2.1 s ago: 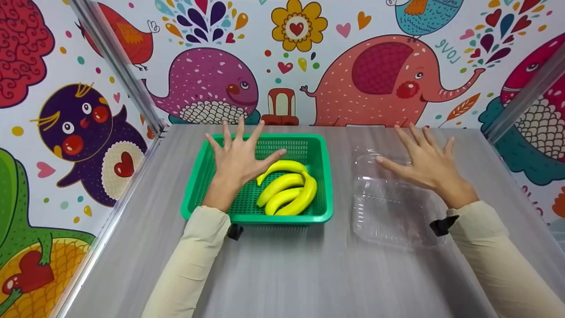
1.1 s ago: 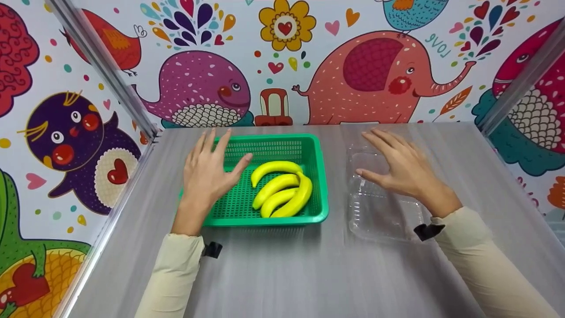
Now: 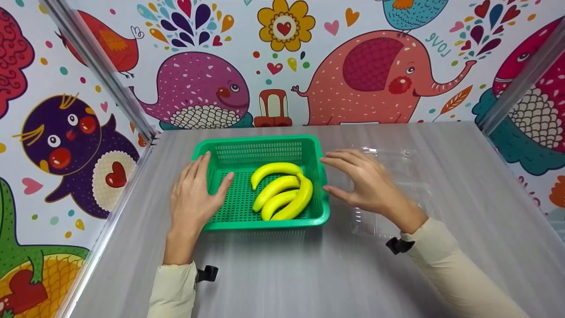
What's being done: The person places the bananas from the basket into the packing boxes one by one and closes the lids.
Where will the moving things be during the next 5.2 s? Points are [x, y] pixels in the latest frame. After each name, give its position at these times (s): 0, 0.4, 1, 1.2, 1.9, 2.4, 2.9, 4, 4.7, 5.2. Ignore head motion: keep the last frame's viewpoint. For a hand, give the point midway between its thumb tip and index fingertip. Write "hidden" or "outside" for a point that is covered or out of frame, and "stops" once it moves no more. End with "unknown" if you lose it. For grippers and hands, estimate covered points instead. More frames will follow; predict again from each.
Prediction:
yellow banana: [301, 201] [301, 201] [301, 201] [301, 201] [301, 201] [297, 203] [295, 204] [287, 197] [286, 187] [294, 186]
left hand: [220, 167] [213, 171] [200, 174] [196, 177] [191, 181] stops
right hand: [322, 180] [312, 190] [301, 198] [298, 197] [290, 203] [293, 210] [295, 207] [286, 203] [287, 194] [295, 194]

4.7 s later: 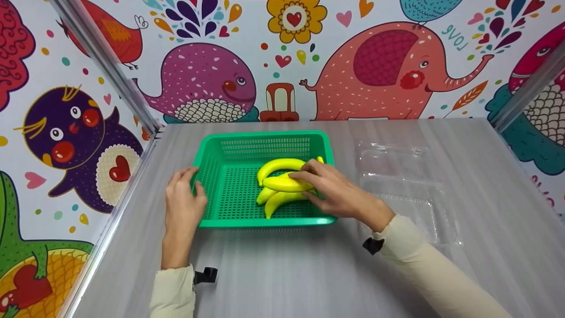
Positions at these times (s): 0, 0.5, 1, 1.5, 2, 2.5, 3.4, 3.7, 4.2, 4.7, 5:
yellow banana: [295, 185] [304, 184] [331, 180] [345, 181] [361, 181] [377, 184] [393, 196] [394, 198] [393, 205] stops
right hand: [296, 192] [304, 192] [330, 186] [344, 188] [361, 188] [376, 191] [393, 204] [394, 206] [395, 212] stops

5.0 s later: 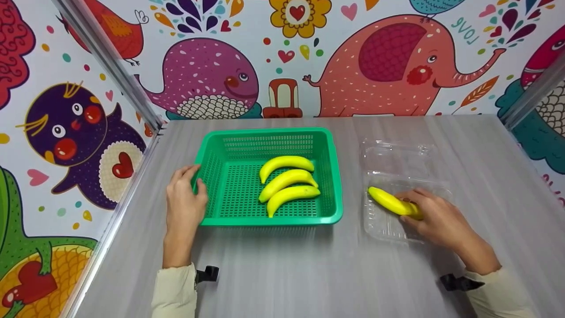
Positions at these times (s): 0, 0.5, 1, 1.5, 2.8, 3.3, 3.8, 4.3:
right hand: [399, 213] [398, 212] [396, 208] [373, 194] [303, 197] [296, 197] [290, 194] [284, 192]

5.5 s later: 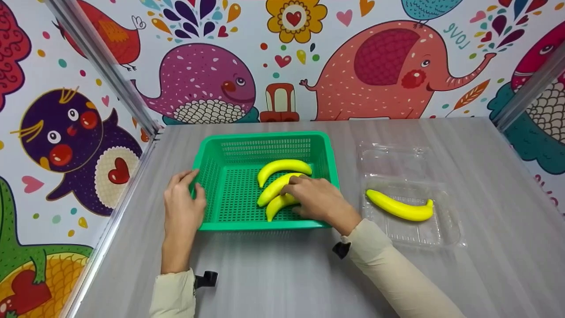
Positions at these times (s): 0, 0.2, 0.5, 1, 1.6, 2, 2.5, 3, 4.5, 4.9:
yellow banana: [286, 199] [286, 199] [285, 199] [283, 197] [278, 188] [276, 185] [279, 185] [288, 182] [322, 188] [334, 190]
right hand: [287, 206] [288, 203] [289, 200] [288, 199] [282, 190] [281, 186] [284, 187] [294, 187] [329, 192] [342, 195]

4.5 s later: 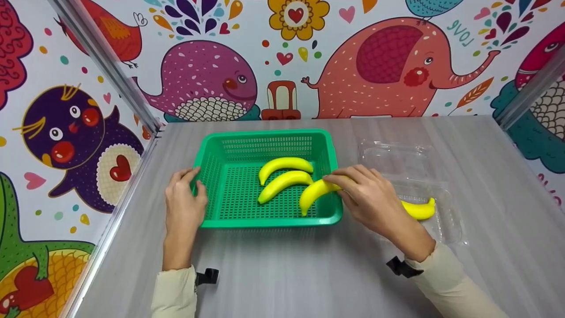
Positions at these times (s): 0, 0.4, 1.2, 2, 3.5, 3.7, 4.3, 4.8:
yellow banana: [323, 186] [336, 188] [355, 192] [375, 195] [398, 193] [398, 193] [401, 190] [402, 190]
right hand: [330, 190] [343, 193] [360, 199] [381, 204] [409, 203] stops

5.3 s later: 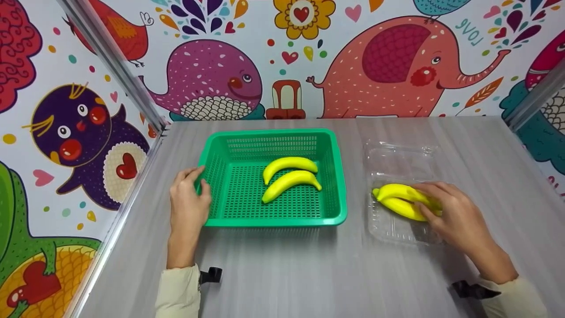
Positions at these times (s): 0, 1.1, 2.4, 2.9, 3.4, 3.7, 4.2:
right hand: [413, 202] [378, 193] [330, 192] [316, 190] [306, 191] [304, 190] [298, 186]

